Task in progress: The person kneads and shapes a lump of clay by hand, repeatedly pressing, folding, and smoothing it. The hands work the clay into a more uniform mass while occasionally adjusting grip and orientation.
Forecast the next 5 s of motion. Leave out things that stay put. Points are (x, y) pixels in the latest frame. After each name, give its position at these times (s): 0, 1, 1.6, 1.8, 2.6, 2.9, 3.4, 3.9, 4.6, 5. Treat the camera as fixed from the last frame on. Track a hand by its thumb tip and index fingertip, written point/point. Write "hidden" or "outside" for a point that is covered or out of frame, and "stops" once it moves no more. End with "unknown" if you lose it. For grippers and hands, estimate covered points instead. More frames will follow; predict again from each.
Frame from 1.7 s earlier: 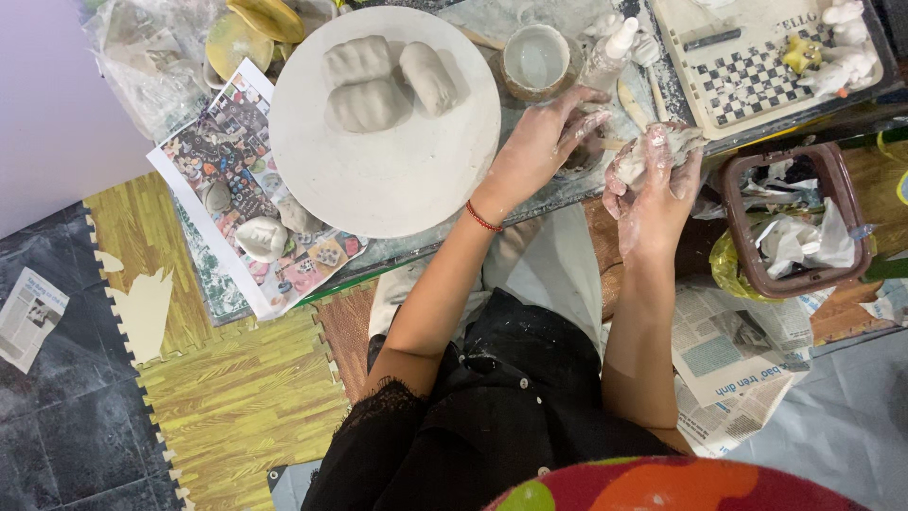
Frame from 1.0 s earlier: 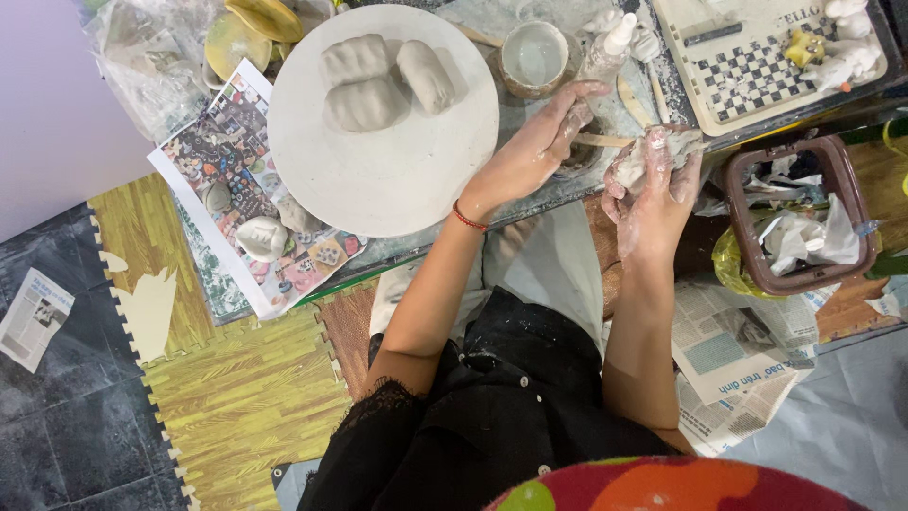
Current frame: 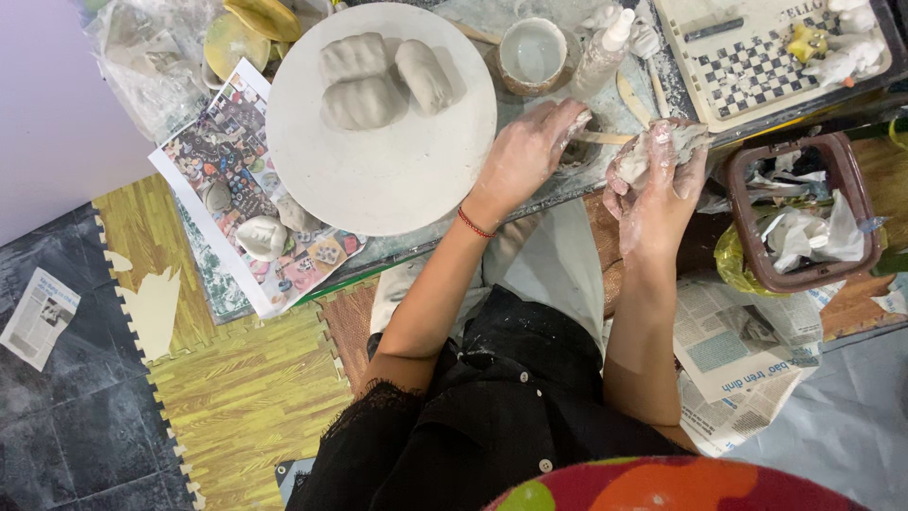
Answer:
lump of wet grey clay: (654, 153) (650, 153) (637, 140) (623, 139) (605, 136) (609, 130) (623, 135) (626, 137) (611, 127) (618, 107)
left hand: (560, 138)/(580, 100) (560, 141)/(572, 117) (575, 135)/(589, 95) (585, 138)/(592, 104) (569, 166)/(598, 95) (597, 164)/(612, 97) (573, 122)/(564, 102) (578, 137)/(575, 127) (594, 165)/(583, 120) (604, 144)/(596, 113)
right hand: (661, 134)/(674, 123) (655, 133)/(670, 123) (657, 129)/(677, 106) (649, 128)/(650, 99) (647, 127)/(614, 93) (646, 117)/(620, 89) (637, 119)/(643, 98) (622, 127)/(647, 103) (628, 116)/(632, 100) (641, 83)/(632, 78)

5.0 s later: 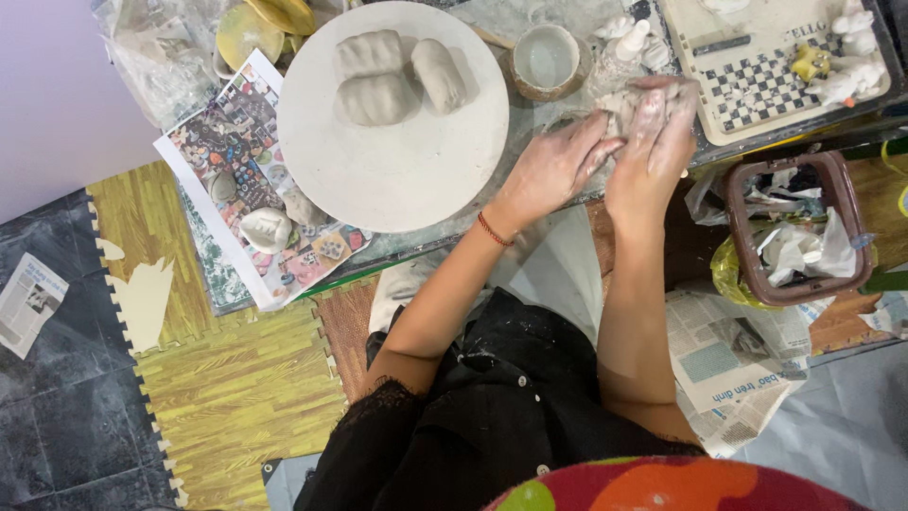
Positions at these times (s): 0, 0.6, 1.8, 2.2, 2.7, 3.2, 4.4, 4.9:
left hand: (612, 150)/(605, 118) (612, 134)/(592, 93) (595, 142)/(602, 106) (572, 139)/(589, 103) (604, 140)/(614, 114) (609, 144)/(613, 123) (626, 162)/(630, 129) (624, 170)/(636, 130)
right hand: (654, 90)/(644, 86) (658, 104)/(646, 77) (667, 114)/(666, 82) (670, 118)/(677, 78) (697, 138)/(662, 77) (672, 128)/(642, 83) (647, 124)/(648, 91) (691, 137)/(662, 92)

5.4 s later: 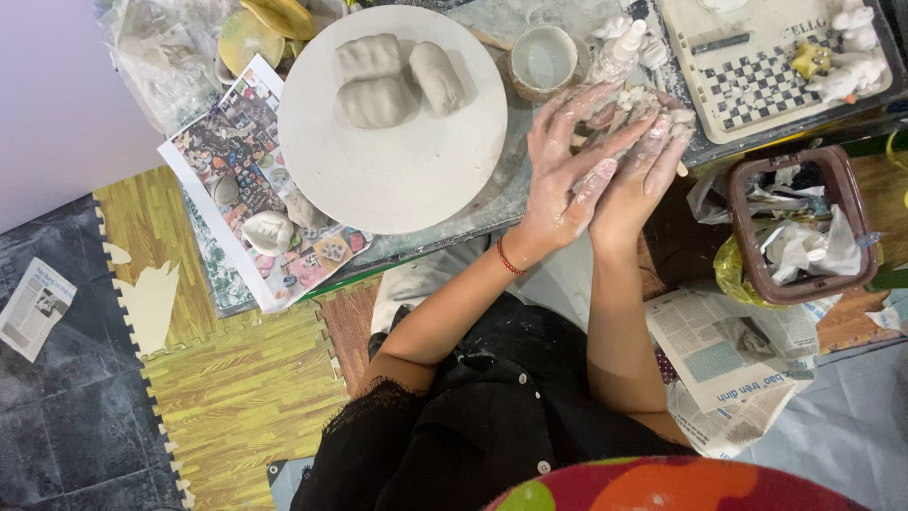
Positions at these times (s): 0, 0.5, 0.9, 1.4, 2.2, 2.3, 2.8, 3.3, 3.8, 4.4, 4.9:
lump of wet grey clay: (634, 119) (602, 148) (603, 154) (605, 154) (603, 153) (604, 153) (626, 137) (615, 133) (623, 136) (596, 176) (599, 170)
left hand: (610, 167)/(639, 122) (578, 128)/(570, 110) (578, 143)/(584, 113) (579, 142)/(582, 114) (575, 148)/(580, 123) (576, 146)/(583, 113) (618, 151)/(635, 100) (606, 145)/(576, 68) (587, 140)/(592, 79) (583, 166)/(569, 138) (570, 156)/(581, 125)
right hand: (657, 125)/(665, 94) (620, 128)/(606, 102) (625, 133)/(609, 114) (624, 133)/(610, 108) (623, 137)/(617, 116) (629, 135)/(619, 116) (667, 128)/(635, 83) (637, 128)/(645, 98) (627, 122)/(633, 95) (598, 161)/(600, 146) (608, 149)/(617, 129)

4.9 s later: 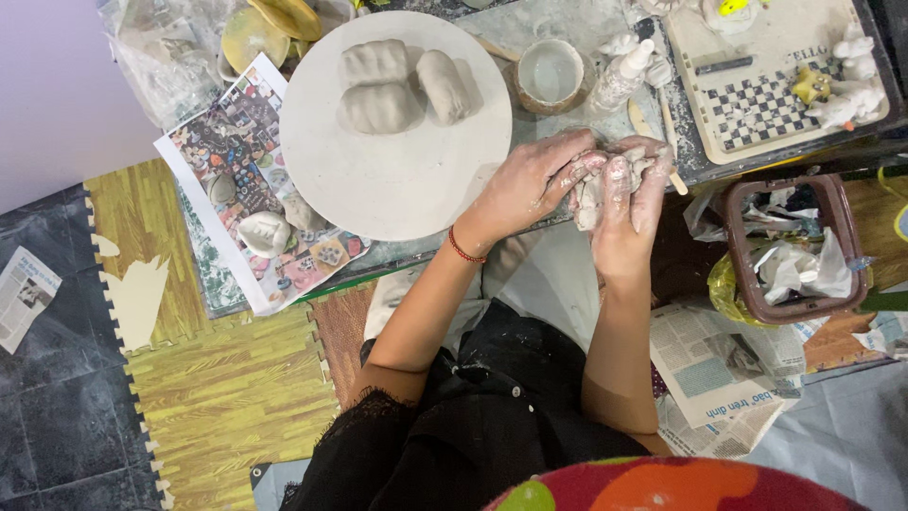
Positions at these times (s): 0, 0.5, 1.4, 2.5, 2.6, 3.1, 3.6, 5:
lump of wet grey clay: (607, 183) (619, 164) (623, 163) (616, 165) (615, 165) (613, 167) (629, 159) (625, 165)
left hand: (578, 167)/(591, 137) (590, 161)/(590, 120) (567, 134)/(568, 102) (589, 151)/(597, 112) (595, 158)/(604, 117) (579, 151)/(589, 138) (614, 171)/(634, 118) (588, 159)/(590, 118)
right hand: (618, 163)/(627, 143) (634, 147)/(633, 133) (641, 142)/(638, 131) (648, 140)/(637, 125) (648, 147)/(649, 127) (641, 154)/(654, 137) (673, 163)/(645, 114) (655, 146)/(643, 118)

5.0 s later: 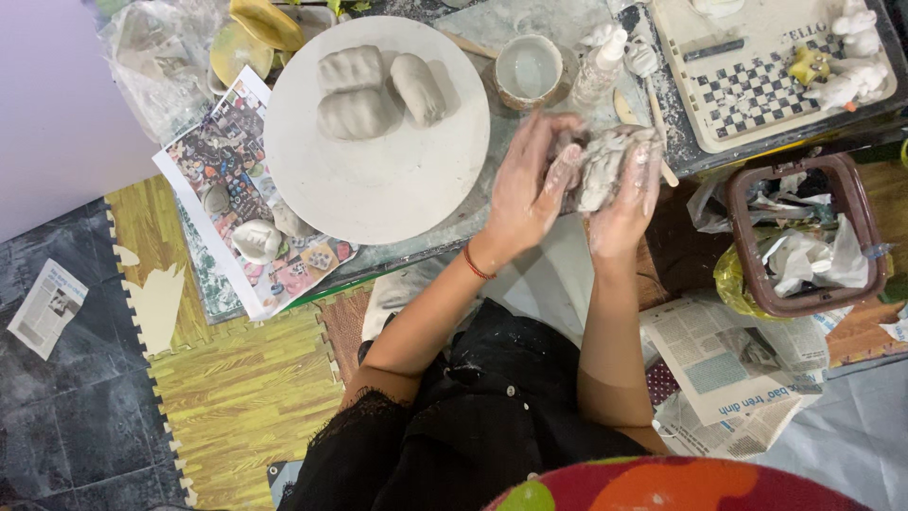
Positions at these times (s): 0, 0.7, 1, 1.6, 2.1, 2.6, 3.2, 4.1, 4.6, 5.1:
left hand: (568, 161)/(573, 117) (575, 167)/(582, 138) (572, 155)/(578, 126) (561, 161)/(574, 120) (562, 160)/(577, 116) (567, 145)/(571, 116) (550, 157)/(567, 126) (540, 162)/(566, 119) (562, 168)/(564, 153) (561, 162)/(563, 151)
right hand: (641, 145)/(630, 115) (623, 141)/(637, 109) (624, 138)/(652, 108) (649, 135)/(675, 109) (648, 139)/(669, 118) (644, 147)/(680, 111) (678, 147)/(695, 125) (646, 160)/(678, 118) (646, 156)/(680, 121) (647, 159)/(678, 113)

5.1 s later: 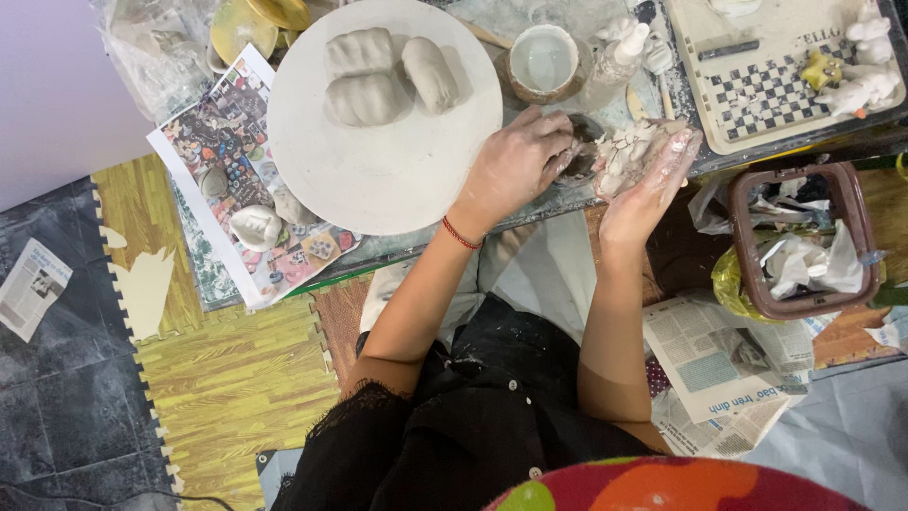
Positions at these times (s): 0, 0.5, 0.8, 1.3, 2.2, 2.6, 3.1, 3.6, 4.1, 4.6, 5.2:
left hand: (569, 155)/(571, 144) (578, 162)/(582, 135) (575, 152)/(583, 133) (580, 175)/(569, 157) (581, 172)/(591, 151) (595, 170)/(599, 150) (590, 154)/(606, 126) (610, 176)/(617, 119) (616, 188)/(640, 125) (607, 177)/(631, 135) (600, 148)/(615, 125)
right hand: (654, 155)/(688, 109) (665, 144)/(692, 117) (666, 146)/(691, 121) (693, 138)/(691, 110) (653, 157)/(691, 128) (672, 158)/(717, 134) (678, 152)/(701, 128) (608, 165)/(648, 138) (634, 168)/(661, 126) (627, 160)/(649, 133) (627, 170)/(652, 123)

